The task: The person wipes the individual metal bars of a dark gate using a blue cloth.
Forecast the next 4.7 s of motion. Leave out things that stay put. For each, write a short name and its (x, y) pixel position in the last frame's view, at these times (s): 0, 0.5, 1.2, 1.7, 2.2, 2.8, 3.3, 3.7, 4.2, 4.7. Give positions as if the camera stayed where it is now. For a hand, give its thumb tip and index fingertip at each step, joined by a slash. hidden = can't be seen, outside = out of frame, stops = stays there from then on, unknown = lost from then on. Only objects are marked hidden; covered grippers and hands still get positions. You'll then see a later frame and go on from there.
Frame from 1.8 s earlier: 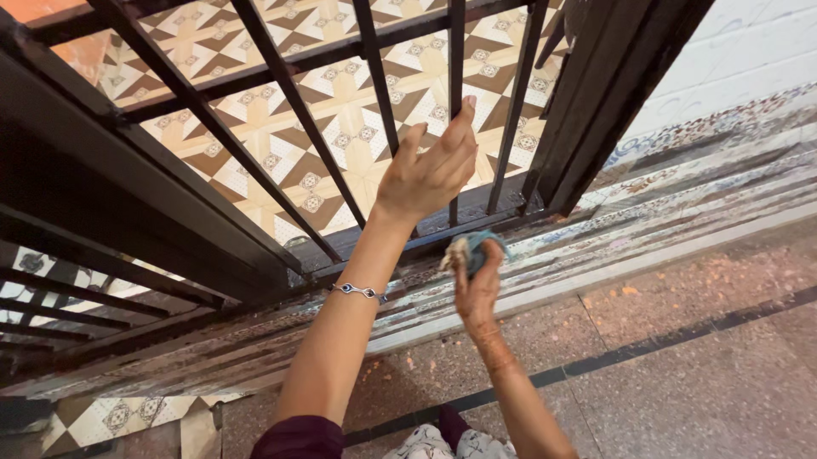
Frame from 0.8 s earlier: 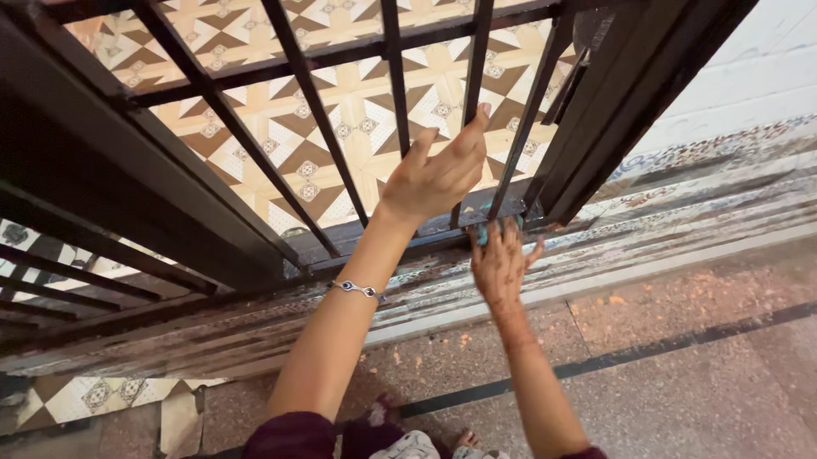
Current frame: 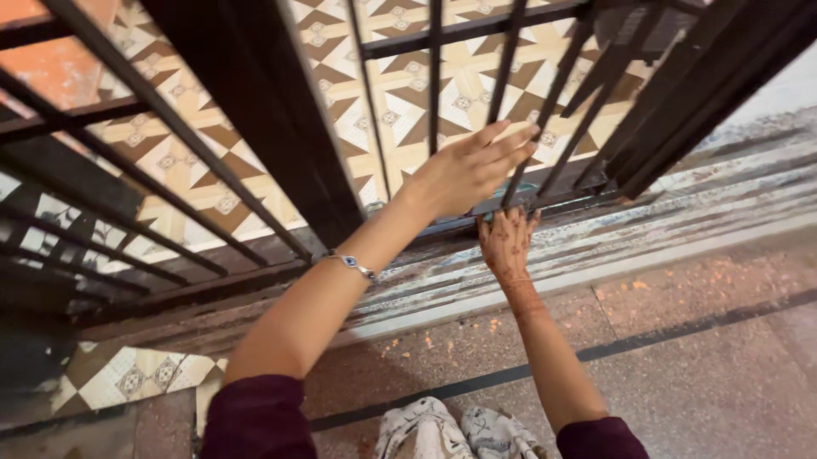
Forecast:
blue cloth with cream and yellow patches: (508, 201) (425, 225) (408, 248) (408, 250) (411, 256) (453, 248) (599, 206) (522, 224) (436, 239) (434, 224)
left hand: (490, 169)/(505, 159) (451, 163)/(449, 140) (456, 146)/(440, 147) (463, 147)/(438, 157) (466, 150)/(449, 143) (455, 150)/(443, 133) (466, 147)/(445, 137) (457, 147)/(443, 135) (460, 145)/(437, 148) (455, 149)/(443, 137)
right hand: (480, 218)/(493, 215) (410, 247)/(413, 226) (410, 269)/(419, 238) (387, 260)/(383, 253) (390, 274)/(385, 256) (450, 254)/(441, 245) (593, 204)/(594, 207) (513, 221)/(514, 217) (423, 255)/(418, 231) (406, 238)/(415, 242)

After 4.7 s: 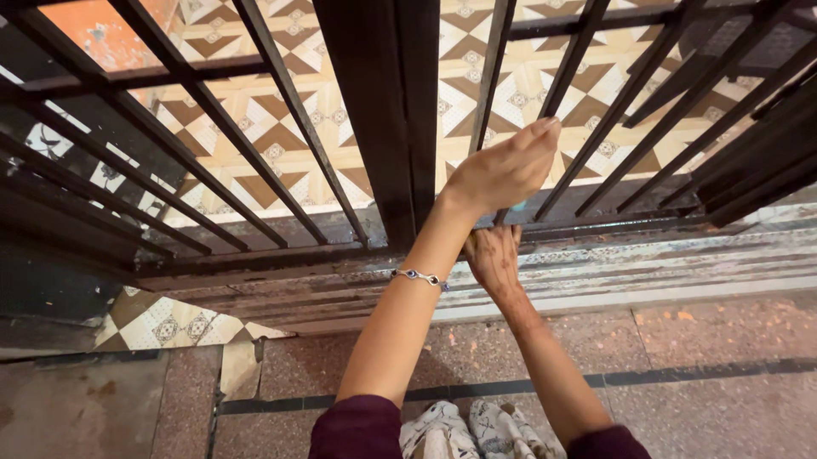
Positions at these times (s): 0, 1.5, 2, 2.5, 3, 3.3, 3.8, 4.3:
blue cloth with cream and yellow patches: (495, 223) (544, 227) (511, 234) (497, 226) (465, 232) (476, 238) (496, 249) (480, 188)
left hand: (551, 151)/(538, 136) (564, 143)/(539, 140) (595, 143)/(589, 123) (491, 183)/(484, 178) (487, 174)/(487, 162) (486, 175)/(489, 159) (479, 261)/(478, 228) (491, 207)/(471, 158)
right hand: (464, 234)/(472, 239) (518, 236)/(535, 230) (488, 240)/(503, 226) (487, 231)/(509, 211) (474, 233)/(474, 216) (479, 231)/(475, 226) (493, 265)/(504, 236) (538, 168)/(595, 142)

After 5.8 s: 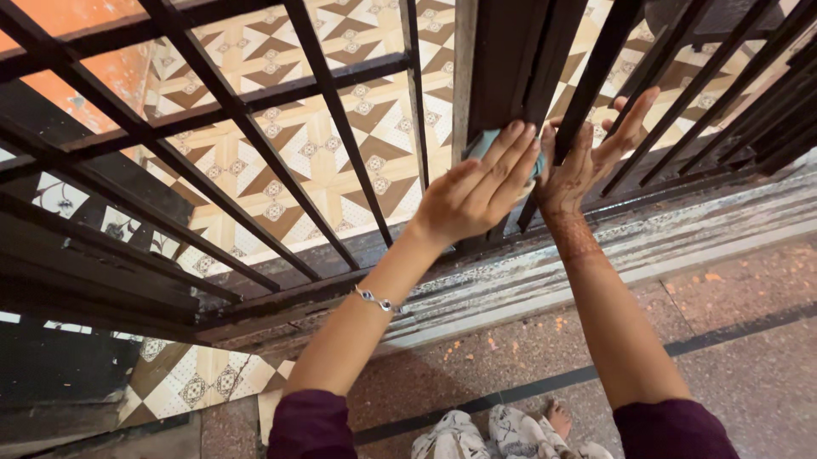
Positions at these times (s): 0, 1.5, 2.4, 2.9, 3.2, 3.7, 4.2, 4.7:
blue cloth with cream and yellow patches: (507, 156) (494, 237) (474, 210) (454, 108) (450, 107) (448, 139) (447, 192) (449, 218)
left hand: (526, 175)/(540, 141) (492, 258)/(512, 238) (480, 204)/(476, 183) (462, 93)/(422, 67) (461, 94)/(427, 65) (460, 131)/(431, 97) (455, 184)/(433, 162) (456, 218)/(433, 192)
right hand: (557, 131)/(590, 106) (561, 126)/(565, 123) (558, 142)/(624, 114) (471, 138)/(512, 106) (485, 152)/(510, 108) (484, 154)/(511, 106) (489, 157)/(509, 108) (473, 157)/(511, 107)

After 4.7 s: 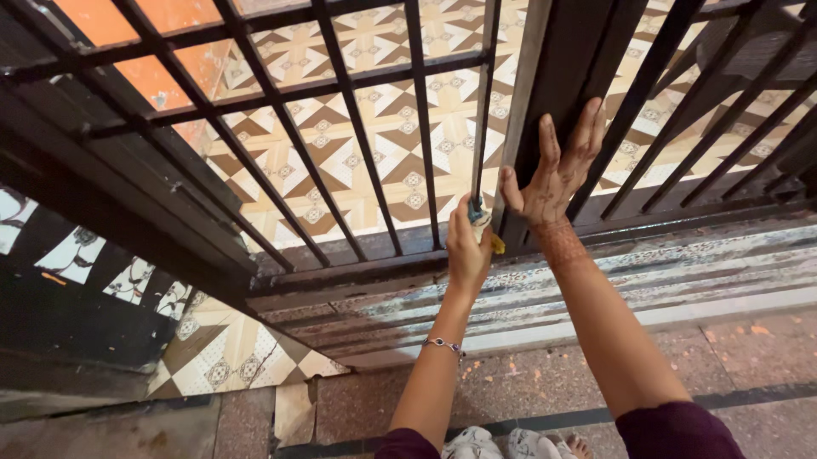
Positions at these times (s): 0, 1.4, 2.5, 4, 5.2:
blue cloth with cream and yellow patches: (480, 219) (447, 196) (391, 239) (402, 211) (318, 196)
left hand: (486, 221)/(467, 193) (456, 180)/(450, 174) (397, 232)/(380, 224) (406, 192)/(400, 187) (359, 183)/(295, 175)
right hand: (508, 159)/(548, 113) (482, 143)/(551, 105) (484, 157)/(545, 117) (440, 161)/(459, 130) (451, 172)/(461, 139)

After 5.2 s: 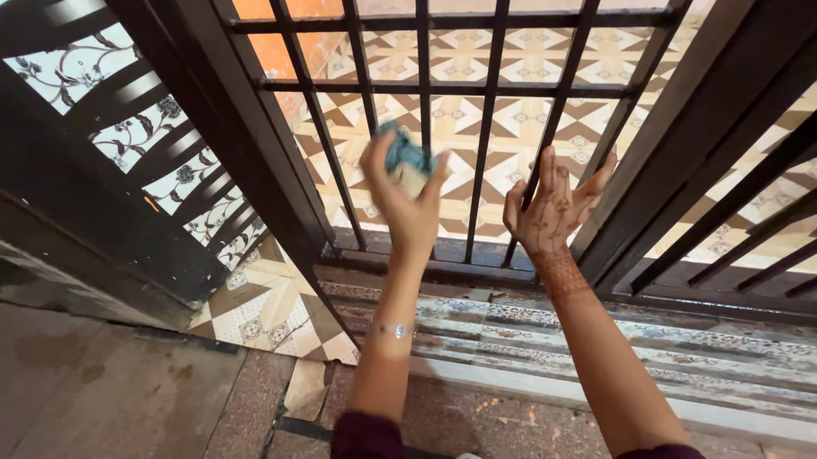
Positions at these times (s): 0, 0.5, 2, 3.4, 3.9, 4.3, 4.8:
blue cloth with cream and yellow patches: (407, 161) (434, 144) (434, 200) (376, 161) (384, 178) (392, 208) (395, 233)
left hand: (446, 160)/(395, 136) (431, 125)/(433, 125) (431, 184)/(430, 186) (365, 143)/(383, 157) (374, 159)/(388, 168) (383, 196)/(392, 200) (400, 222)/(392, 214)
right hand: (529, 179)/(552, 146) (524, 184)/(549, 150) (469, 171)/(453, 145) (465, 188)/(461, 170) (468, 190)/(465, 171) (459, 187)/(460, 167) (455, 184)/(460, 157)

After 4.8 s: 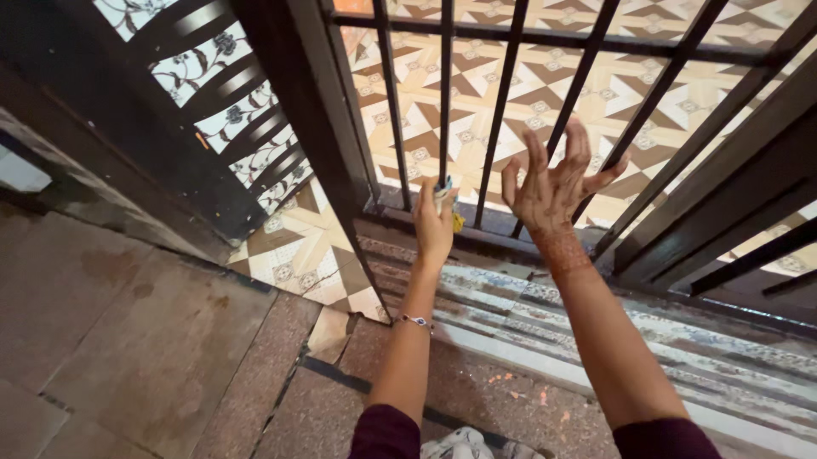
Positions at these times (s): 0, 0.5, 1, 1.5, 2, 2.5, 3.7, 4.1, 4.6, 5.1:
blue cloth with cream and yellow patches: (446, 200) (403, 108) (444, 83) (442, 110) (433, 182) (348, 94) (405, 181) (380, 226) (385, 204) (385, 210)
left hand: (451, 189)/(444, 180) (427, 102)/(398, 84) (459, 59)/(449, 67) (454, 90)/(448, 101) (446, 166)/(441, 164) (367, 100)/(335, 74) (410, 184)/(397, 164) (376, 224)/(360, 216) (383, 211)/(376, 195) (387, 215)/(380, 204)
right hand: (518, 155)/(530, 126) (472, 145)/(507, 104) (484, 147)/(510, 121) (479, 137)/(505, 105) (478, 120)/(505, 82) (480, 136)/(502, 115) (483, 130)/(498, 109) (484, 130)/(498, 106) (473, 131)/(500, 104) (467, 135)/(492, 107)

